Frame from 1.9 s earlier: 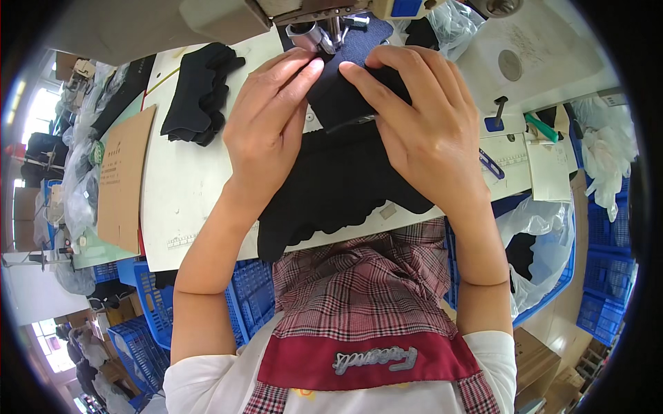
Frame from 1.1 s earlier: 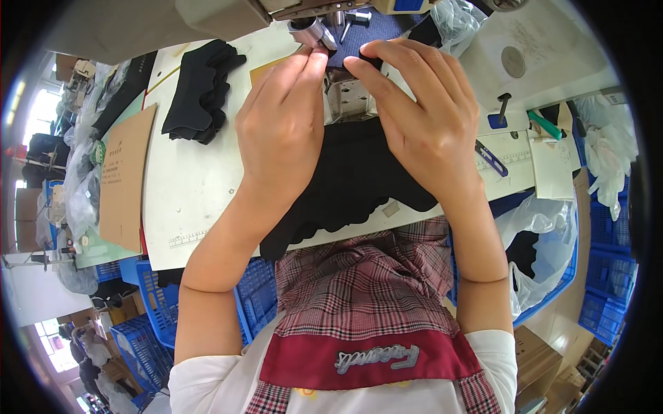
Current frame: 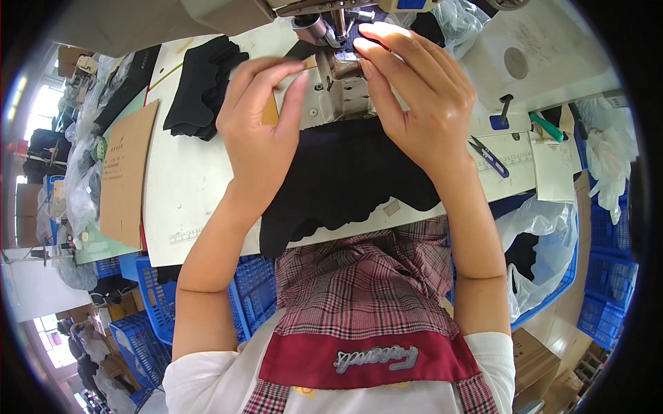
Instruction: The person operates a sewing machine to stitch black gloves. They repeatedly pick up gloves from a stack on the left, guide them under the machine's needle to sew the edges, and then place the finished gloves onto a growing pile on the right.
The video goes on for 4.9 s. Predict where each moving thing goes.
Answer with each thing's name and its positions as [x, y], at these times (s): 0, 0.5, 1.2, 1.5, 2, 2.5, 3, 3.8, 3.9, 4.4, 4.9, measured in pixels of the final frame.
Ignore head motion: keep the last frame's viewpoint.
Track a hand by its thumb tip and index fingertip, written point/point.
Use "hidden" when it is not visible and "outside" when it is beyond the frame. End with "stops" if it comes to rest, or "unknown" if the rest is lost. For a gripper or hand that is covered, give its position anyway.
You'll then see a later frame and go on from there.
black scalloped fabric piece: [350, 33] [282, 48] [194, 88] stops
black scalloped fabric piece: [340, 174] [340, 174] [336, 186] [335, 151] [337, 134] [334, 127] [320, 122] [338, 124] [341, 124] [356, 117] [354, 94]
left hand: [302, 75]/[300, 65] [238, 19]/[252, 14] [216, 61]/[209, 59] [341, 99]/[332, 92] [327, 72]/[326, 87] [324, 61]/[327, 76] [319, 68]/[322, 72] [320, 69]/[328, 70] [320, 70]/[329, 69] [292, 96]/[294, 74] [295, 117]/[325, 85]
right hand: [370, 62]/[373, 50] [404, 81]/[403, 54] [389, 151]/[399, 129] [379, 93]/[388, 64] [409, 125]/[363, 79] [382, 104]/[362, 62] [376, 102]/[357, 64] [382, 106]/[356, 70] [381, 111]/[356, 74] [382, 112]/[358, 79] [402, 146]/[385, 101]

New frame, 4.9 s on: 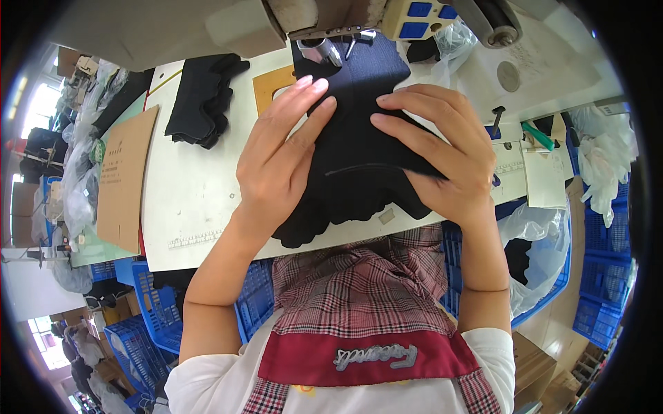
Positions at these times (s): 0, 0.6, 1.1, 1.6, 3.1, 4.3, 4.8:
black scalloped fabric piece: [354, 109] [350, 85] [359, 62] [357, 55] [349, 54] [200, 97] [200, 97]
black scalloped fabric piece: [342, 195] [342, 195] [342, 195] [342, 195] [342, 195] [340, 170] [341, 148]
left hand: [297, 129]/[327, 99] [313, 106]/[331, 74] [311, 94]/[326, 68] [313, 82]/[324, 68] [296, 80]/[315, 103] [356, 130]/[347, 120] [336, 82]/[341, 98]
right hand: [398, 158]/[383, 116] [385, 113]/[366, 81] [370, 113]/[362, 86] [382, 93]/[374, 71] [367, 70]/[372, 56] [379, 125]/[387, 92] [388, 123]/[367, 78]

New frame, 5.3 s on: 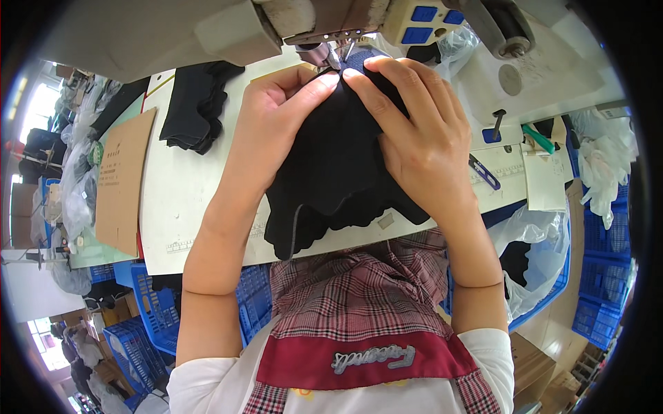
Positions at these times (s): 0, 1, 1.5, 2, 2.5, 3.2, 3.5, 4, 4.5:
black scalloped fabric piece: [334, 147] [324, 145] [340, 143] [358, 138] [348, 111] [357, 76] [366, 66] [357, 62] [366, 65]
left hand: [328, 85]/[336, 84] [312, 94]/[315, 97] [323, 91]/[331, 94] [301, 144]/[322, 113] [302, 113]/[322, 90] [306, 92]/[321, 74] [315, 89]/[323, 74] [315, 79]/[314, 70] [301, 95]/[299, 88]
right hand: [382, 117]/[365, 78] [381, 126]/[359, 86] [373, 150]/[358, 114] [383, 127]/[362, 95] [400, 144]/[366, 104] [383, 110]/[354, 78] [375, 116]/[361, 89] [370, 94]/[367, 73] [368, 88]/[373, 73]

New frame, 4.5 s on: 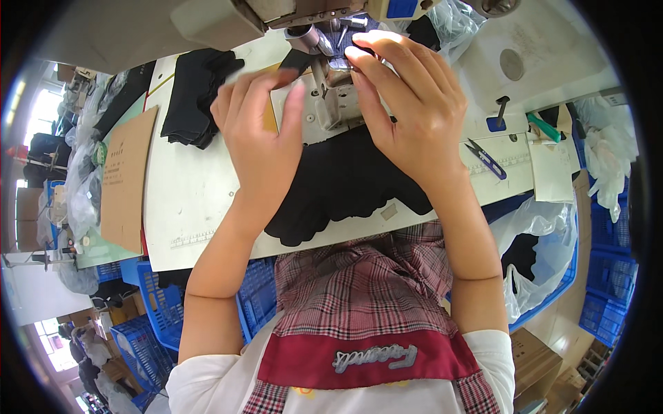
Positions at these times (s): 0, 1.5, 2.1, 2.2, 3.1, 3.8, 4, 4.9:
black scalloped fabric piece: [345, 45] [200, 109] [184, 112] stops
black scalloped fabric piece: [345, 176] [345, 176] [360, 167] [347, 165] [323, 134] [323, 129] [312, 132] [333, 129]
left hand: [295, 86]/[293, 79] [211, 116]/[171, 85] [358, 174]/[351, 125] [359, 159]/[351, 121] [320, 71]/[325, 84] [316, 66]/[321, 77] [306, 82]/[309, 88] [314, 74]/[323, 80]
right hand: [361, 74]/[364, 59] [434, 303]/[430, 241] [384, 157]/[396, 134] [379, 148]/[386, 122] [379, 107]/[356, 68] [368, 108]/[350, 71] [369, 116]/[350, 80] [374, 135]/[351, 97]

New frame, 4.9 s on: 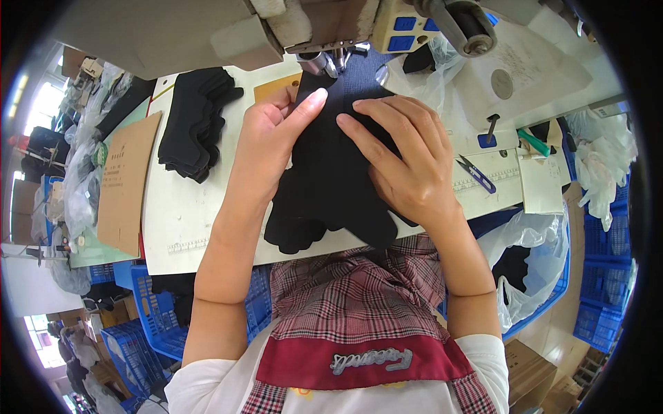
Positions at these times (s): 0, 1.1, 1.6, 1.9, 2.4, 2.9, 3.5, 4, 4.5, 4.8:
black scalloped fabric piece: [337, 145] [343, 104] [353, 87] [352, 79] [353, 71] [343, 67] [341, 69] [226, 101] [200, 113] [194, 118]
left hand: [321, 92]/[328, 98] [297, 126]/[324, 95] [310, 109]/[326, 82] [306, 104]/[321, 82] [316, 95]/[322, 83] [306, 82]/[311, 73] [301, 91]/[305, 83] [262, 44]/[274, 39] [173, 111]/[164, 107] [259, 104]/[250, 86]
right hand: [372, 151]/[354, 116] [389, 145]/[358, 105] [373, 125]/[356, 95] [375, 115]/[362, 87] [371, 110]/[367, 90] [362, 82]/[365, 72] [362, 84]/[367, 76] [386, 114]/[391, 91] [392, 179]/[407, 155] [389, 150]/[396, 130]

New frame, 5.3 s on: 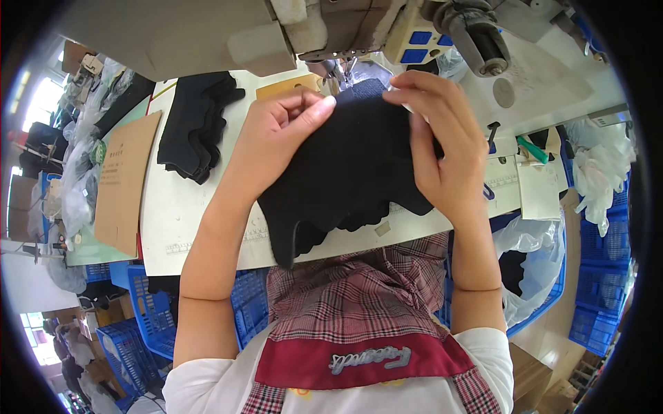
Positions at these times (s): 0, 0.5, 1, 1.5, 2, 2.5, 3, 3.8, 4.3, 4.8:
black scalloped fabric piece: [342, 160] [336, 155] [322, 146] [317, 155] [334, 145] [356, 147] [356, 123] [356, 90] [364, 74] [353, 66]
left hand: [332, 110]/[333, 115] [324, 91]/[332, 102] [323, 89]/[328, 97] [319, 104]/[320, 107] [324, 98]/[330, 98] [298, 115]/[300, 100] [304, 142]/[332, 110] [310, 109]/[327, 84] [318, 102]/[327, 87] [312, 91]/[317, 78]
right hand: [402, 124]/[393, 94] [390, 129]/[363, 97] [376, 128]/[362, 93] [376, 132]/[362, 100] [382, 132]/[362, 96] [381, 144]/[361, 114] [391, 173]/[384, 132] [385, 114]/[368, 89] [378, 118]/[370, 96] [373, 85]/[369, 74]

